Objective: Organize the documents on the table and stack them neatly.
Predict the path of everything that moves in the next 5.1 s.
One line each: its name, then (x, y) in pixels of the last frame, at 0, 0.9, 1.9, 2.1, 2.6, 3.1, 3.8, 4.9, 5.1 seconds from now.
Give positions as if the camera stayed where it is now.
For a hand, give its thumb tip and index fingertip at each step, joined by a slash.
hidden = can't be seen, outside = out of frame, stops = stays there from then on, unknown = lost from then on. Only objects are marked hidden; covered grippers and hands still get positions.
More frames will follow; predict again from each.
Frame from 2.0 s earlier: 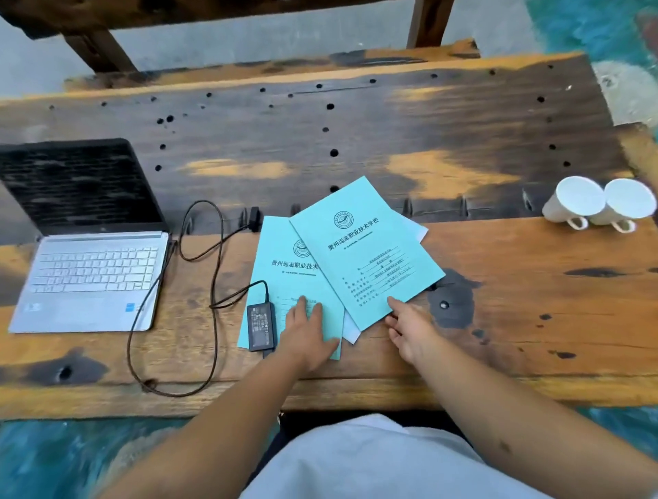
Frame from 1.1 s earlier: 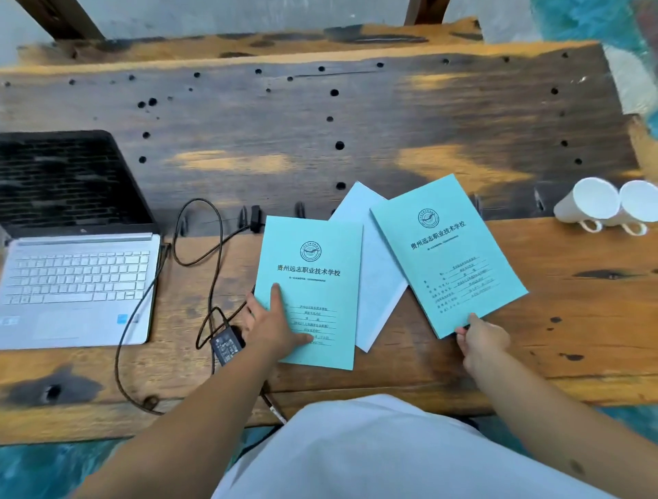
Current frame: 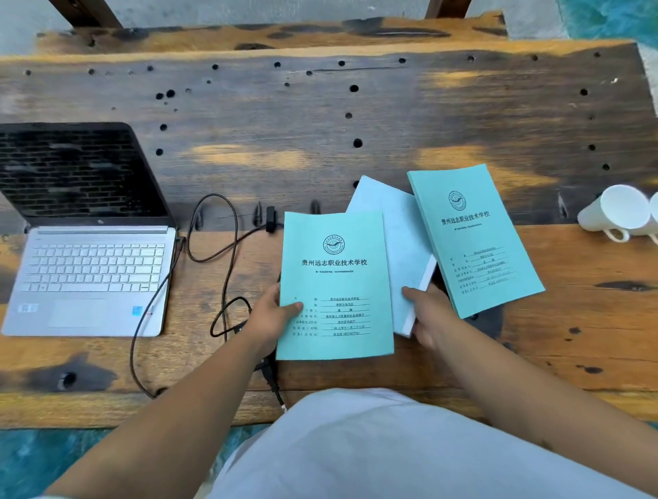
teal booklet: (335, 286) (289, 296) (244, 251) (325, 273) (342, 281) (345, 281) hidden (365, 192) (378, 193)
teal booklet: (474, 239) (474, 239) (474, 239) (474, 239) (480, 236) (474, 235) (341, 279) (354, 274) (367, 278)
pale blue booklet: (403, 252) (350, 277) (354, 278) (389, 274) (405, 312) (354, 284) (281, 243) (306, 222) (324, 206)
left hand: (301, 306)/(294, 290) (290, 289)/(297, 279) (210, 308)/(196, 269) (288, 317)/(280, 282) (322, 332)/(296, 286) (326, 331)/(303, 287) (311, 296)/(292, 276) (329, 299)/(320, 276) (336, 311)/(329, 283)
right hand: (403, 290)/(404, 280) (313, 334)/(320, 301) (381, 344)/(382, 298) (403, 330)/(398, 300) (425, 308)/(453, 289) (442, 290)/(447, 279) (323, 346)/(316, 335) (384, 291)/(395, 270) (392, 297)/(385, 269)

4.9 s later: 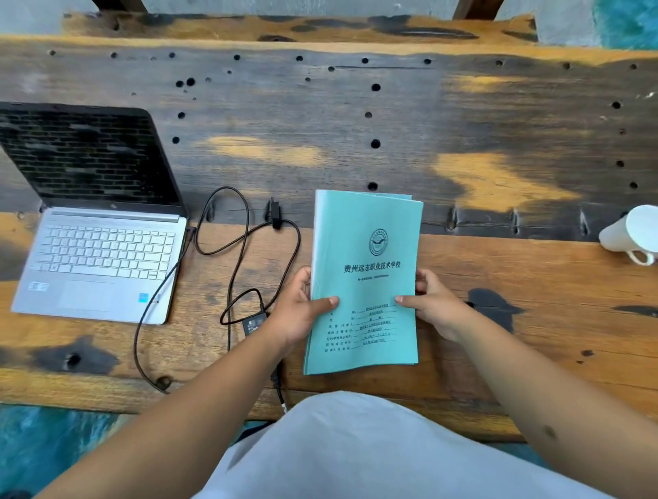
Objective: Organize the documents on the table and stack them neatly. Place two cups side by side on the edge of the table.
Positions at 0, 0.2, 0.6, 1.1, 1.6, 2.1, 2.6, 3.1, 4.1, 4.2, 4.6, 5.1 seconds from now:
teal booklet: (380, 196) (394, 198) (399, 251) (382, 255) hidden hidden hidden hidden hidden hidden hidden hidden
teal booklet: (365, 281) (378, 285) (391, 289) (377, 291) (370, 274) (353, 284) stops
pale blue booklet: (318, 221) (338, 207) (399, 241) (386, 245) hidden hidden hidden hidden hidden hidden hidden hidden
left hand: (336, 302)/(328, 278) (343, 316)/(338, 286) (318, 298)/(324, 267) (321, 301)/(323, 281) (327, 307)/(329, 291) (321, 303)/(308, 295) (307, 303)/(306, 281) (319, 306)/(303, 267) (398, 436)/(401, 347) (427, 457)/(434, 363) outside/(595, 410) outside
right hand: (393, 298)/(405, 277) (400, 305)/(395, 275) (414, 314)/(421, 282) (394, 316)/(402, 286) (394, 308)/(396, 294) (378, 301)/(381, 290) (385, 306)/(398, 295) (383, 306)/(391, 295) (417, 457)/(471, 401) (445, 477)/(502, 425) outside/(641, 460) outside

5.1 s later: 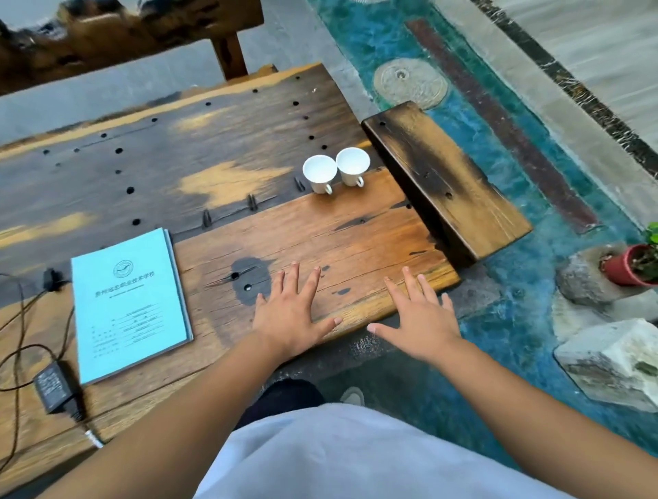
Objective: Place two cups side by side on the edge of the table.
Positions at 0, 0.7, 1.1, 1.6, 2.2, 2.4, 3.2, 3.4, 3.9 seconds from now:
white cup: (320, 173) (320, 173) (320, 173) (324, 174) (318, 184) (322, 197) (345, 275) (351, 280) (362, 270)
white cup: (353, 166) (353, 166) (353, 166) (348, 166) (354, 173) (362, 185) (380, 263) (384, 264) (389, 259)
left hand: (340, 314)/(316, 264) (326, 229)/(302, 199) (331, 179)/(303, 165) (338, 175)/(314, 154) (333, 186)/(308, 165) (337, 200)/(311, 176) (359, 287)/(336, 253) (367, 290)/(342, 257) (380, 282)/(352, 248)
right hand: (368, 324)/(387, 275) (354, 237)/(373, 204) (354, 175)/(360, 146) (343, 177)/(343, 146) (349, 181)/(349, 153) (357, 194)/(357, 164) (373, 278)/(377, 239) (379, 279)/(379, 240) (386, 275)/(384, 235)

